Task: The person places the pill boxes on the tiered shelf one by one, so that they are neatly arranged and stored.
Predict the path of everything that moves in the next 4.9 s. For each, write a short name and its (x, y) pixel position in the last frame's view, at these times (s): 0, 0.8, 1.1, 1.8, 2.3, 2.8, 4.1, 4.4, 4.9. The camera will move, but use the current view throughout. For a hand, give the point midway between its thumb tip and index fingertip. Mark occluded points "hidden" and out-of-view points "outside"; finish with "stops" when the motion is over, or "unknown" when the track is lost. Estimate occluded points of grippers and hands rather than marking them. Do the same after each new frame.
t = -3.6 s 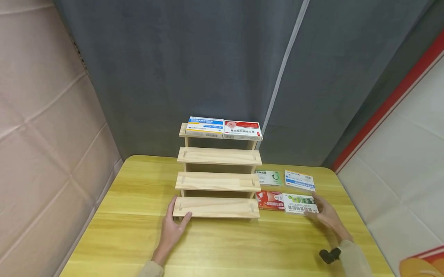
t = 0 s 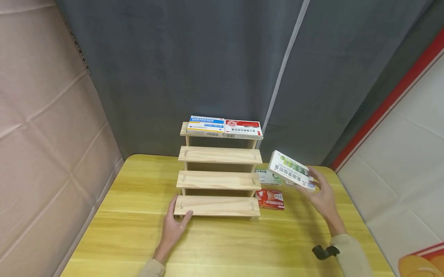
white pill box with green picture strip: (291, 170) (271, 165) (263, 163) (250, 157) (239, 156) (226, 156) (205, 152) stops
right hand: (304, 178) (287, 171) (279, 169) (265, 163) (253, 160) (240, 158) (218, 153) (218, 153) (223, 155)

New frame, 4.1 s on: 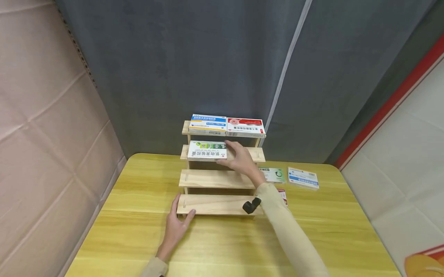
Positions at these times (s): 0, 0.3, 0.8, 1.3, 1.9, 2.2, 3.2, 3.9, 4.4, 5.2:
right hand: (221, 152) (221, 152) (225, 154) (234, 157) (247, 163) (254, 166) (278, 176) (281, 190) (280, 195) (281, 199)

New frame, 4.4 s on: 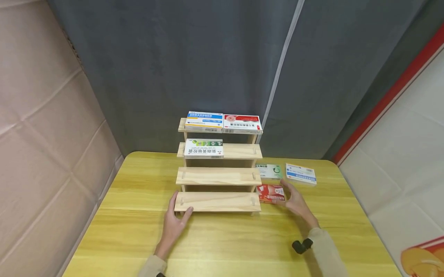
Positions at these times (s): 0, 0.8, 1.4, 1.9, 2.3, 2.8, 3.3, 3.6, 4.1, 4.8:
red pill box: (271, 193) (270, 194) (272, 193) (277, 189) (279, 184) (283, 177) (283, 171) (282, 168) (278, 165) (266, 159)
right hand: (278, 192) (279, 196) (281, 196) (287, 193) (290, 188) (294, 184) (294, 179) (293, 177) (290, 172) (278, 163)

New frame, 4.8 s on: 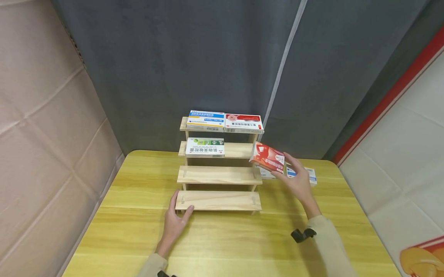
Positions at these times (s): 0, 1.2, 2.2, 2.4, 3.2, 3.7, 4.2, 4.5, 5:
red pill box: (268, 158) (248, 150) (241, 148) stops
right hand: (279, 163) (259, 153) (253, 150) (252, 150) (263, 149) (278, 149) (278, 159) (277, 164) (275, 169)

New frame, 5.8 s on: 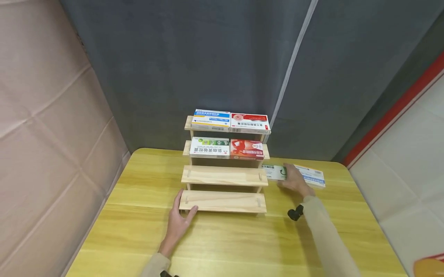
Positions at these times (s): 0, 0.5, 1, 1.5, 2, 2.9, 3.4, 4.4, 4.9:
white and green pill box with ring logo: (275, 172) (277, 175) (283, 172) (290, 169) (294, 162) (299, 156) (287, 158) (251, 173) (236, 176)
right hand: (282, 174) (285, 178) (295, 176) (302, 176) (306, 173) (312, 170) (302, 171) (269, 180) (253, 183)

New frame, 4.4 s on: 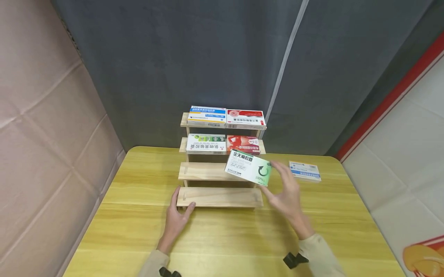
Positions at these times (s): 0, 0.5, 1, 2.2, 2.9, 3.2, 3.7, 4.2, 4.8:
white and green pill box with ring logo: (248, 168) (233, 172) (219, 173) (206, 169) stops
right hand: (266, 175) (250, 178) (233, 177) (219, 171) (232, 174) (240, 175) (254, 174) (273, 173) (294, 171)

